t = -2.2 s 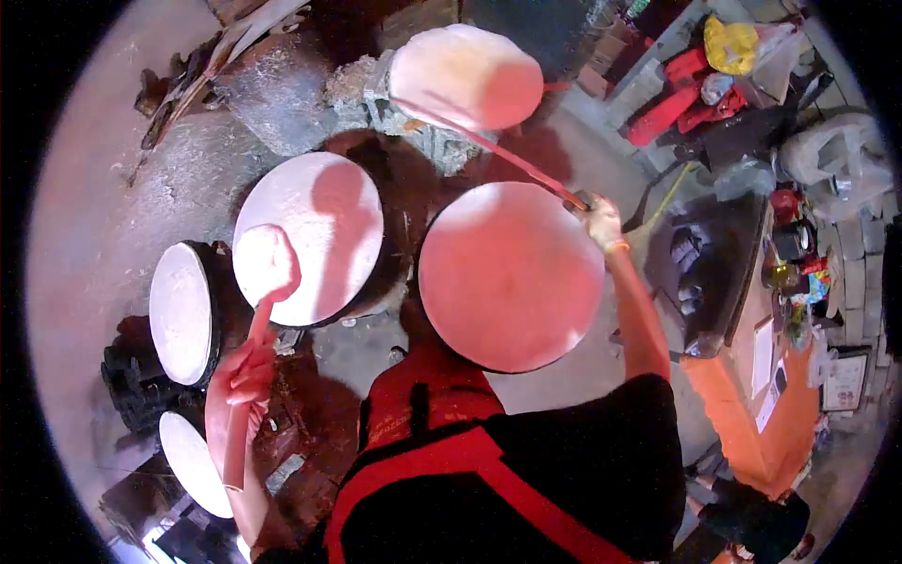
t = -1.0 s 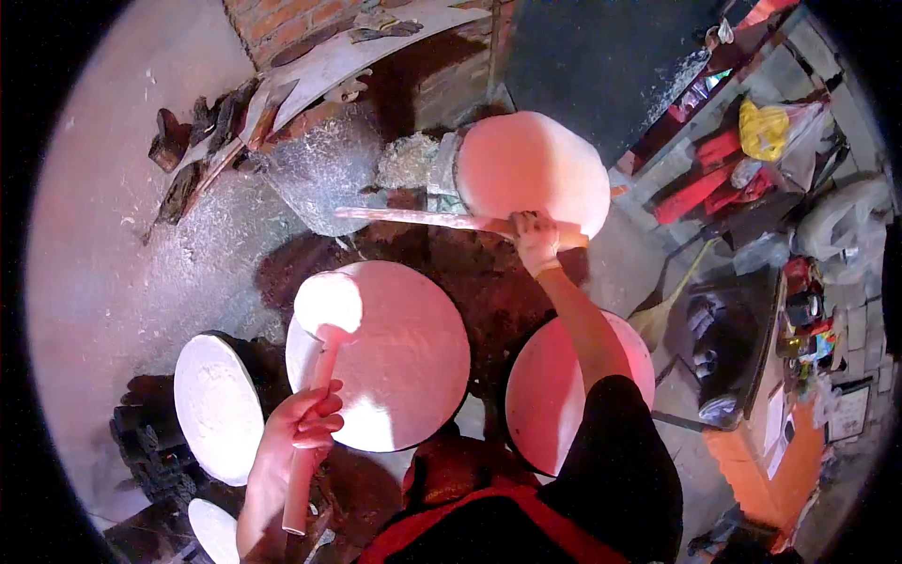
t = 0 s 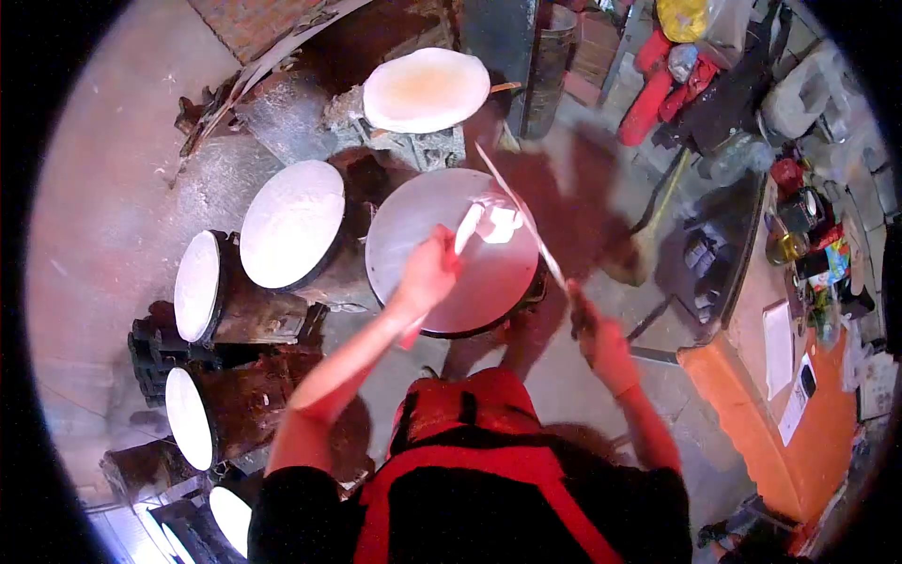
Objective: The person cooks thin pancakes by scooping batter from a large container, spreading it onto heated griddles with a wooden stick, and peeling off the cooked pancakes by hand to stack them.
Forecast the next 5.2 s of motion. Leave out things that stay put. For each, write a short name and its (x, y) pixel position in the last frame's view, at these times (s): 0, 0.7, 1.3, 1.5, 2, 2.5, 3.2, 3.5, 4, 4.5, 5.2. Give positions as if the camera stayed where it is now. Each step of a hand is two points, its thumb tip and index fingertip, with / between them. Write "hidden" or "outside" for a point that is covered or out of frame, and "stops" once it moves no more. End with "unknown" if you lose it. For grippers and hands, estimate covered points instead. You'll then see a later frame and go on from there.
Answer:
metal ladle with white handle: (447, 261) (377, 275) (335, 380) (329, 400) (358, 426) (382, 450) (379, 441) (345, 419) (298, 477) (306, 481) (351, 458)
long flat wooden stick: (533, 233) (532, 273) (492, 288) (452, 254) (478, 241) (480, 234) (494, 271) (451, 307) (352, 276) (401, 333) (479, 320)
left hand: (453, 258)/(448, 240) (380, 274)/(388, 285) (356, 390)/(362, 391) (346, 403)/(347, 408) (373, 421)/(376, 425) (393, 440)/(398, 437) (393, 436)/(400, 425) (358, 425)/(368, 414) (307, 480)/(316, 472) (314, 479)/(323, 473) (364, 460)/(371, 447)
right hand: (571, 334)/(570, 300) (511, 332)/(517, 313) (488, 318)/(493, 301) (459, 296)/(460, 278) (502, 273)/(497, 263) (502, 264)/(494, 251) (546, 333)/(536, 316) (497, 370)/(492, 347) (350, 315)/(361, 295) (397, 367)/(405, 345) (478, 360)/(473, 353)

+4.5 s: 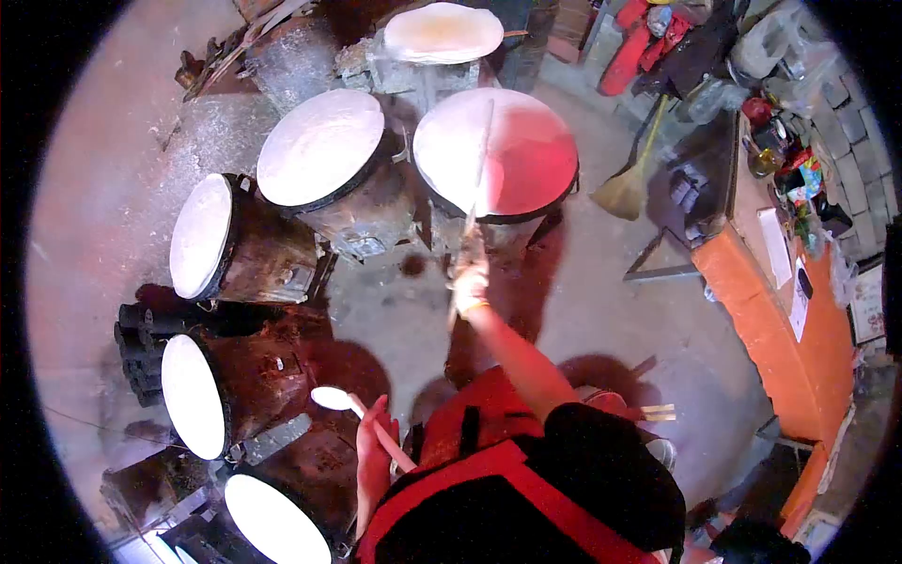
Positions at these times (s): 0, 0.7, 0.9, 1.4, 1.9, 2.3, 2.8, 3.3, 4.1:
metal ladle with white handle: (365, 416) (430, 360) (459, 332) (493, 295) (496, 265) (500, 262) (514, 202) (485, 203) (285, 338)
long flat wooden stick: (472, 211) (550, 188) (517, 208) (558, 158) (561, 166) (574, 158) (552, 190) (546, 216) (295, 214)
left hand: (377, 408)/(385, 402) (449, 354)/(449, 345) (480, 328)/(475, 319) (511, 292)/(510, 291) (509, 274)/(507, 280) (507, 271)/(509, 275) (518, 203)/(520, 206) (497, 204)/(495, 208) (289, 334)/(293, 337)
right hand: (469, 249)/(475, 225) (554, 226)/(546, 223) (552, 244)/(544, 234) (564, 175)/(559, 162) (573, 207)/(571, 193) (580, 193)/(576, 179) (571, 253)/(568, 235) (574, 249)/(569, 233) (364, 227)/(357, 219)

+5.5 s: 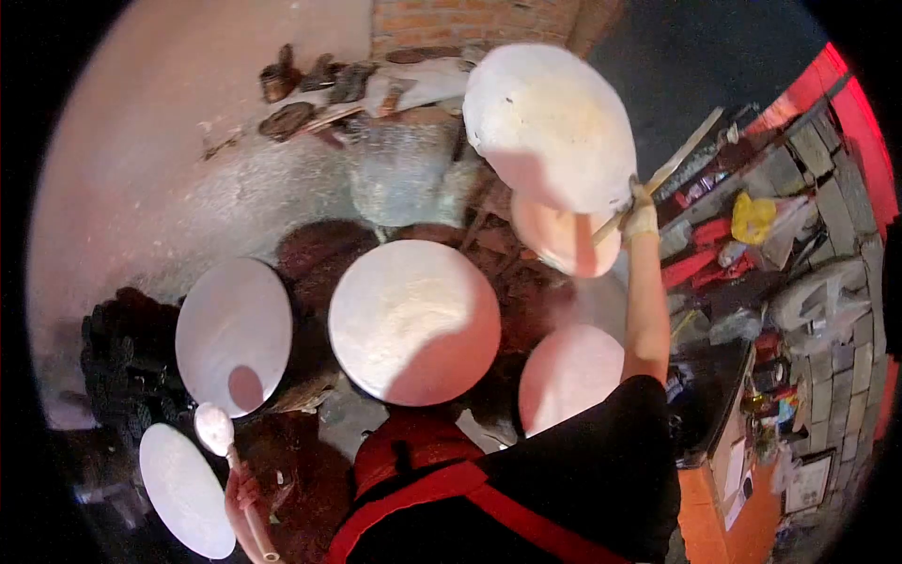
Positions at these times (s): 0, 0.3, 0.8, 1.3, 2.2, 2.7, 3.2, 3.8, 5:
metal ladle with white handle: (237, 472) (254, 446) (279, 422) (215, 309) (163, 353) (172, 435) (189, 460) (218, 482) (217, 505)
long flat wooden stick: (660, 176) (629, 258) (560, 243) (289, 288) (250, 333) (232, 336) (213, 346) (227, 340) (268, 395)
thin round pancake: (550, 130) (561, 221) stops
left hand: (231, 474)/(242, 459) (246, 450)/(259, 438) (258, 434)/(277, 429) (212, 333)/(206, 320) (167, 355)/(171, 359) (179, 429)/(182, 439) (196, 450)/(199, 454) (219, 468)/(225, 463) (228, 501)/(233, 494)
right hand: (629, 177)/(623, 175) (604, 253)/(602, 254) (550, 272)/(543, 266) (349, 317)/(333, 300) (256, 360)/(257, 348) (236, 351)/(242, 348) (234, 359)/(233, 350) (267, 329)/(258, 323) (326, 410)/(317, 400)

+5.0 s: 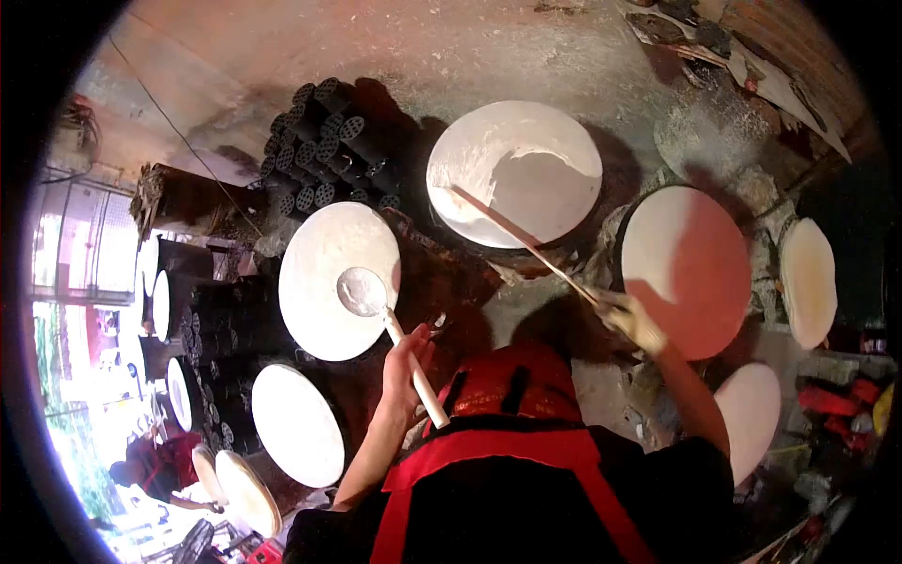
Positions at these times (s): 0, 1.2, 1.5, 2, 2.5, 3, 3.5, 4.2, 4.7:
metal ladle with white handle: (395, 333) (369, 388) (392, 376) (445, 359) (431, 342) (430, 337) (430, 346) (478, 244) (409, 299)
long flat wooden stick: (543, 258) (463, 264) (545, 263) (586, 228) (579, 234) (542, 229) (527, 223) (522, 266) (480, 285)
left hand: (415, 336)/(423, 330) (384, 400)/(387, 382) (411, 387)/(414, 372) (469, 368)/(473, 361) (456, 352)/(458, 355) (446, 349)/(445, 349) (444, 358)/(443, 361) (484, 239)/(486, 243) (421, 297)/(417, 301)
right hand: (600, 311)/(592, 294) (471, 288)/(468, 286) (556, 296)/(541, 302) (603, 261)/(600, 266) (576, 246)/(578, 230) (544, 253)/(550, 235) (549, 256)/(546, 241) (536, 313)/(536, 297) (522, 344)/(522, 324)

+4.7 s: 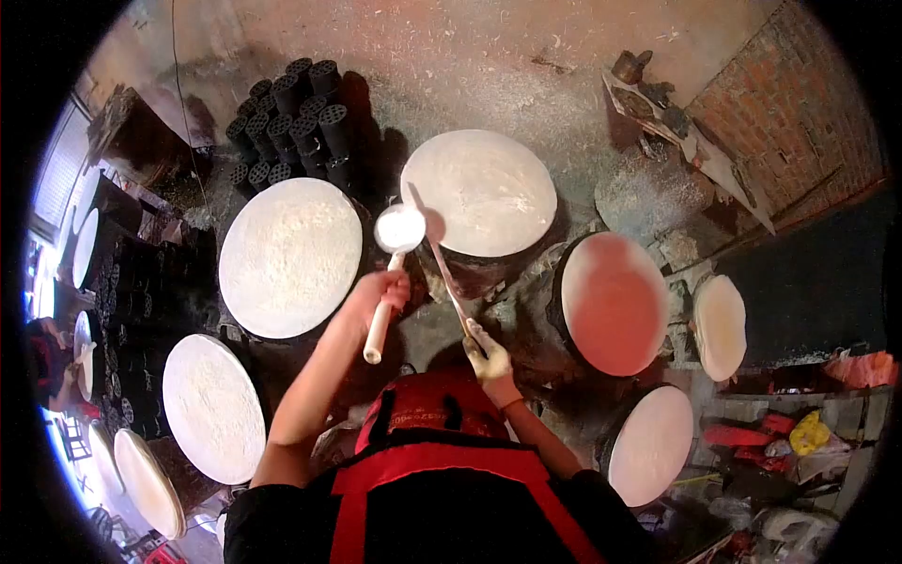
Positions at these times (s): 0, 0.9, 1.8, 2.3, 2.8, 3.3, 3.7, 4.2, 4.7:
metal ladle with white handle: (390, 275) (396, 345) (513, 332) (566, 355) (571, 472) outside outside outside outside
long flat wooden stick: (448, 279) (454, 295) (645, 267) (780, 379) (717, 382) (420, 536) outside outside outside
thin round pancake: (615, 303) (615, 303) (641, 288) (751, 321) (722, 330) hidden hidden hidden hidden
left hand: (402, 275)/(398, 278) (404, 352)/(407, 348) (515, 331)/(520, 332) (564, 356)/(569, 355) (568, 484)/(568, 473) outside outside outside unknown
right hand: (481, 338)/(481, 320) (473, 357)/(486, 330) (663, 318)/(666, 315) (763, 366)/(762, 365) (718, 376)/(709, 377) (464, 541)/(453, 535) outside outside outside

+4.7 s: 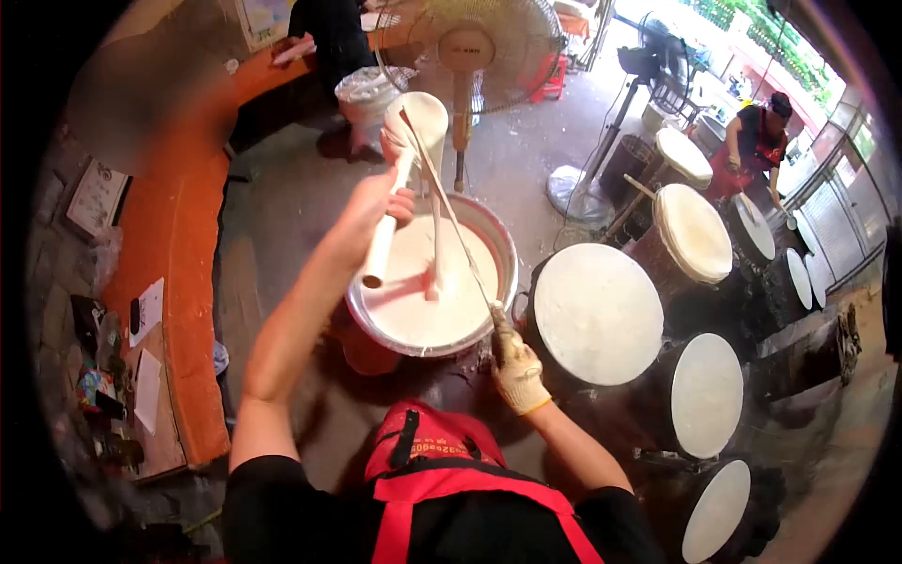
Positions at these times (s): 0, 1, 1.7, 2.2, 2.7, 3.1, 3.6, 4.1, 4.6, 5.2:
metal ladle with white handle: (400, 176) outside outside hidden outside outside outside outside outside outside
long flat wooden stick: (462, 240) outside outside outside outside outside outside outside outside outside
left hand: (394, 168)/(406, 176) outside outside unknown
right hand: (498, 356)/(500, 311) outside outside outside outside outside outside outside outside outside

